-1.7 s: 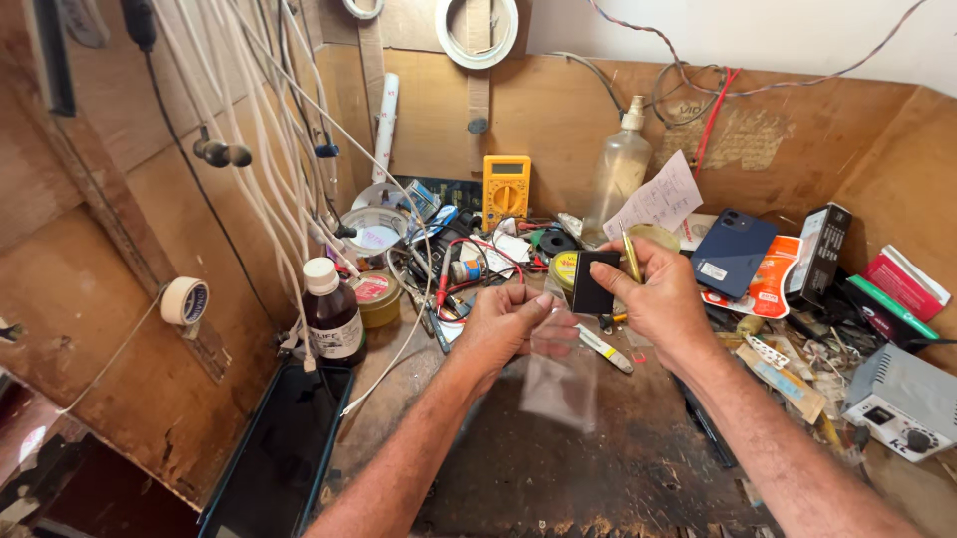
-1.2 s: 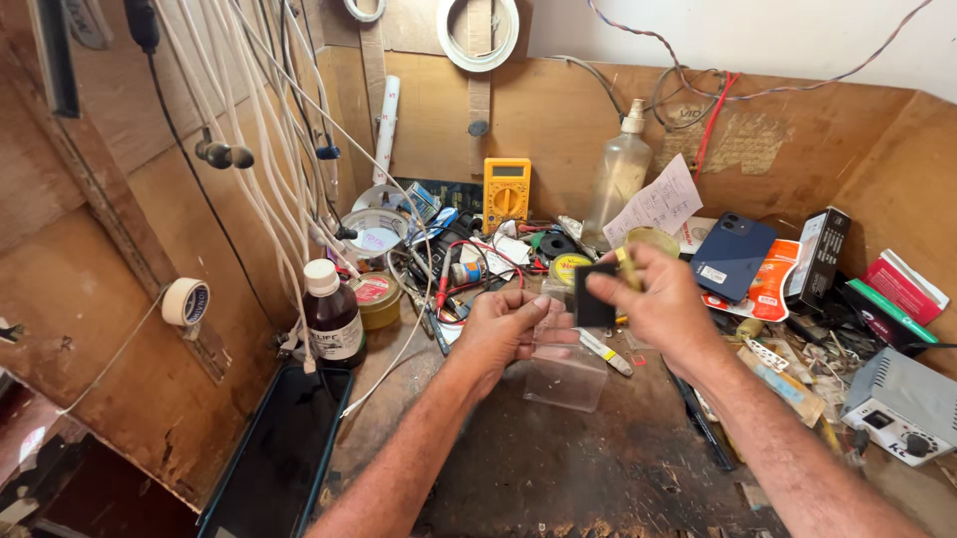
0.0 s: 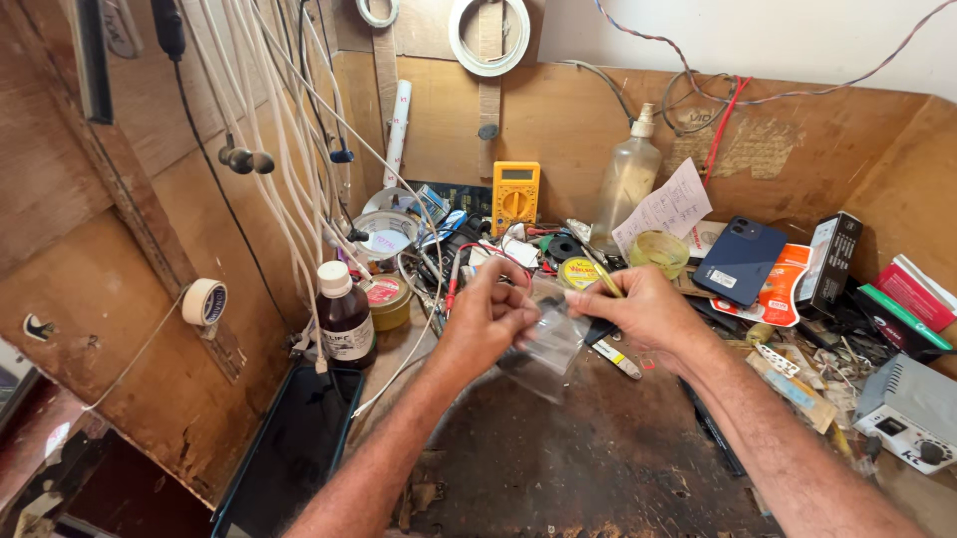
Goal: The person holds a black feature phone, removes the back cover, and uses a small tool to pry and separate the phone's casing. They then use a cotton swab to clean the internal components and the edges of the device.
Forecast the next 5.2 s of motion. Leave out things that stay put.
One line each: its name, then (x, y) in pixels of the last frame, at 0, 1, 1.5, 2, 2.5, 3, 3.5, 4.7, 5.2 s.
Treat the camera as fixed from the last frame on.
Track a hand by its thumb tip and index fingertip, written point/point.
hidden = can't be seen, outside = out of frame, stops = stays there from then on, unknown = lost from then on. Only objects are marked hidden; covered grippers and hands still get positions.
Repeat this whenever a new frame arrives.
clear plastic bag: (547, 347) (553, 351) (542, 328) (509, 323) (538, 309) (552, 344) (544, 377) (557, 370) (561, 390)
black phone battery: (598, 329) (597, 327) (603, 316) (591, 300) (618, 330) (613, 349) (604, 344) (620, 271) (589, 315)
thin yellow screwdriver: (604, 275) (608, 279) (620, 272) (610, 285) (624, 280) (611, 297) (612, 296) (656, 258) (615, 280)
left hand: (529, 312)/(523, 288) (547, 325)/(530, 284) (534, 304)/(526, 289) (543, 327)/(553, 327) (487, 267)/(523, 281) (570, 340)/(568, 286) (565, 341)/(560, 321) (556, 346)/(543, 341) (566, 350)/(559, 340)
right hand: (570, 301)/(573, 310) (581, 298)/(579, 306) (599, 276)/(591, 306) (578, 317)/(573, 307) (588, 307)/(600, 313) (582, 328)/(592, 333) (581, 323)/(592, 325) (618, 275)/(613, 240) (587, 309)/(594, 293)

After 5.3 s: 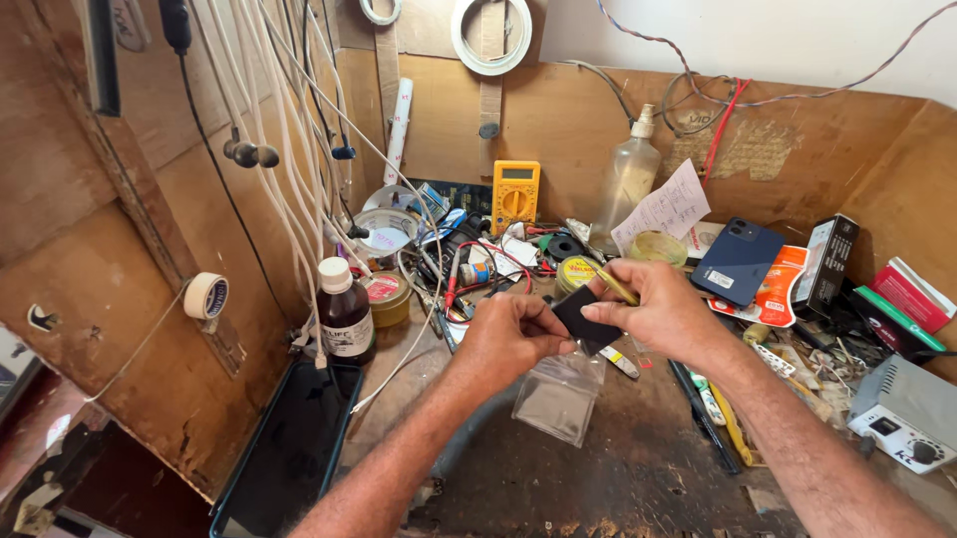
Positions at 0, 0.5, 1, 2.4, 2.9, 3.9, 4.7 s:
clear plastic bag: (559, 392) (559, 397) (562, 381) (564, 324) (562, 288) stops
black phone battery: (588, 320) (588, 336) (584, 331) (574, 295) (569, 262) (567, 278) (554, 314)
thin yellow screwdriver: (613, 284) (607, 294) (604, 292) (649, 257) (649, 224) (655, 241) (651, 229)
left hand: (566, 349)/(559, 337) (552, 316)/(549, 315) (559, 307)/(556, 319) (547, 263)/(556, 276) (541, 229)/(556, 242) stops
right hand: (589, 314)/(595, 300) (585, 330)/(588, 315) (586, 330)/(591, 312) (606, 275)/(608, 283) (607, 234)/(612, 238) (611, 227)/(609, 225) (607, 237)/(606, 235)

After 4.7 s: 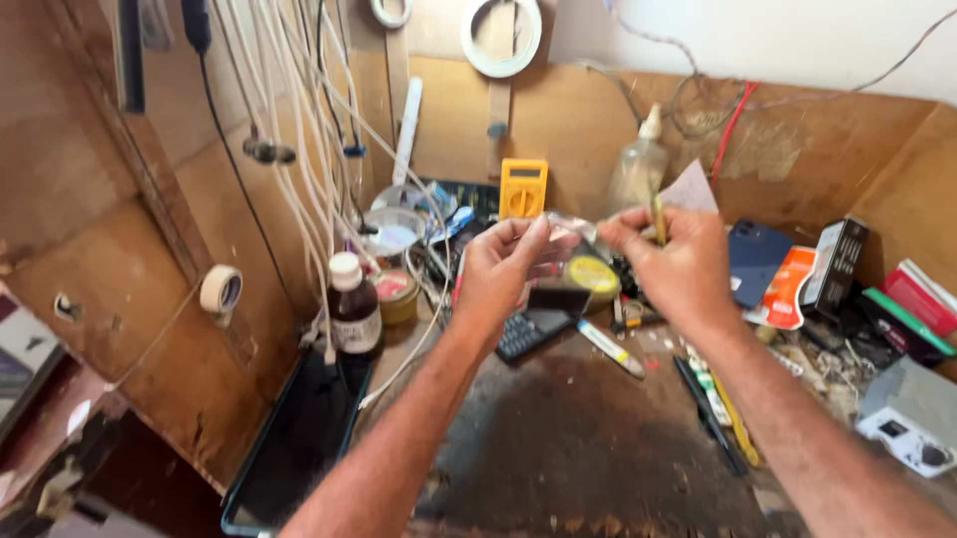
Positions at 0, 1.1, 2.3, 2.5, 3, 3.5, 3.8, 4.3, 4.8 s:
clear plastic bag: (559, 276) (587, 288) (573, 280) (580, 296) (610, 321) (683, 326) (673, 326) (689, 334) (689, 334)
black phone battery: (558, 302) (579, 292) (565, 283) (574, 298) (607, 323) (683, 332) (673, 328) (689, 334) (689, 334)
thin yellow screwdriver: (658, 217) (669, 244) (669, 271) (649, 279) (667, 270) (712, 293) (704, 301) (688, 317) (688, 317)
black feature phone: (531, 332) (531, 332) (531, 332) (531, 332) (531, 332) (556, 302) (551, 282) (544, 304) (532, 304)
flat metal pry tool: (612, 348) (612, 348) (612, 348) (612, 348) (612, 348) (612, 348) (612, 348) (591, 317) (590, 321)
left hand: (541, 218)/(558, 229) (546, 272)/(573, 275) (563, 280)/(559, 266) (570, 292)/(572, 282) (590, 307)/(595, 279) (546, 334)/(536, 288) (544, 303)/(521, 266) (547, 303)/(540, 292) (540, 307)/(502, 263)
right hand: (613, 225)/(612, 223) (643, 228)/(622, 255) (606, 284)/(618, 254) (605, 286)/(596, 269) (622, 288)/(625, 297) (687, 306)/(716, 294) (690, 322)/(691, 310) (588, 339)/(603, 325) (594, 326)/(608, 323)

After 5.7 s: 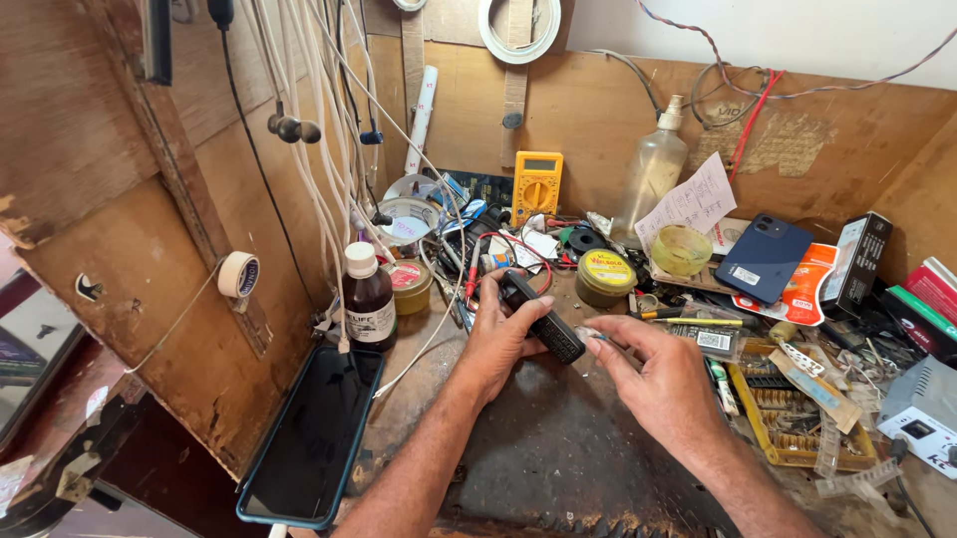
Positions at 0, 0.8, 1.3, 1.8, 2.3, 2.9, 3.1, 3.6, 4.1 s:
flat metal pry tool: (610, 347) (618, 356) (605, 354) (613, 356) (606, 348) (602, 341) (601, 340) (612, 325) hidden
left hand: (546, 303)/(522, 277) (552, 302)/(525, 276) (553, 303)/(521, 277) (554, 302)/(521, 278) (552, 306)/(520, 275) (554, 305)/(522, 277) (546, 296)/(523, 277) (552, 284)/(531, 266) (551, 277)/(532, 261)
right hand: (592, 347)/(595, 328) (594, 354)/(597, 332) (592, 355)/(591, 334) (597, 352)/(594, 330) (593, 344)/(590, 333) (586, 337)/(585, 326) (586, 337)/(584, 325) (588, 324)/(589, 310) (585, 319)/(584, 309)

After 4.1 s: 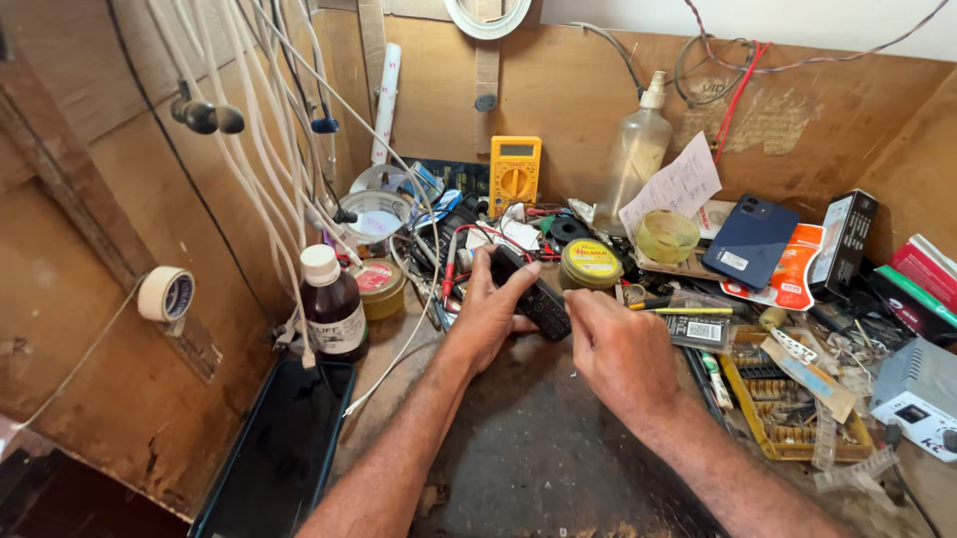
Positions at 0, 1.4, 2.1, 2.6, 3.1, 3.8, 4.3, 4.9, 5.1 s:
flat metal pry tool: hidden (575, 318) (576, 309) (570, 311) (575, 303) (568, 306) stops
left hand: (534, 267)/(514, 250) (549, 289)/(516, 254) (549, 289)/(525, 246) (542, 286)/(507, 252) (534, 276)/(509, 250) (519, 265)/(513, 259) stops

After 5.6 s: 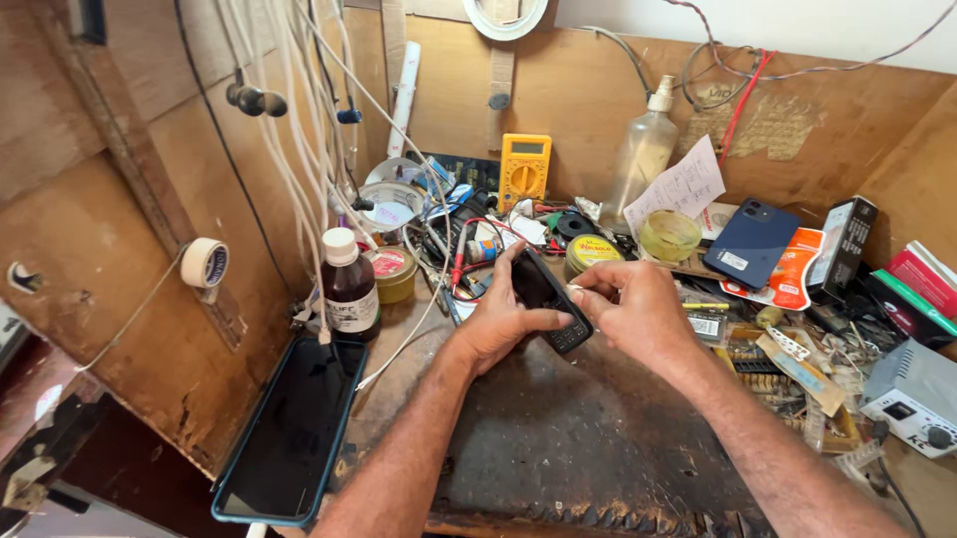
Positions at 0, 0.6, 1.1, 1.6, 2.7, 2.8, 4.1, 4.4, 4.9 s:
flat metal pry tool: (579, 290) (580, 306) (552, 301) (579, 316) (552, 293) (540, 279) (574, 318) (585, 332) (591, 351)
left hand: (564, 320)/(527, 239) (568, 316)/(527, 249) (529, 261)/(524, 244) (534, 262)/(523, 245) (517, 259)/(527, 257) (517, 260)/(529, 259) (539, 270)/(534, 261) stops
right hand: (575, 297)/(576, 293) (568, 296)/(568, 298) (552, 301)/(555, 295) (574, 308)/(574, 312) (556, 292)/(555, 284) (554, 291)/(555, 289) (574, 321)/(579, 322) (579, 338)/(587, 335) (580, 341)/(579, 342)

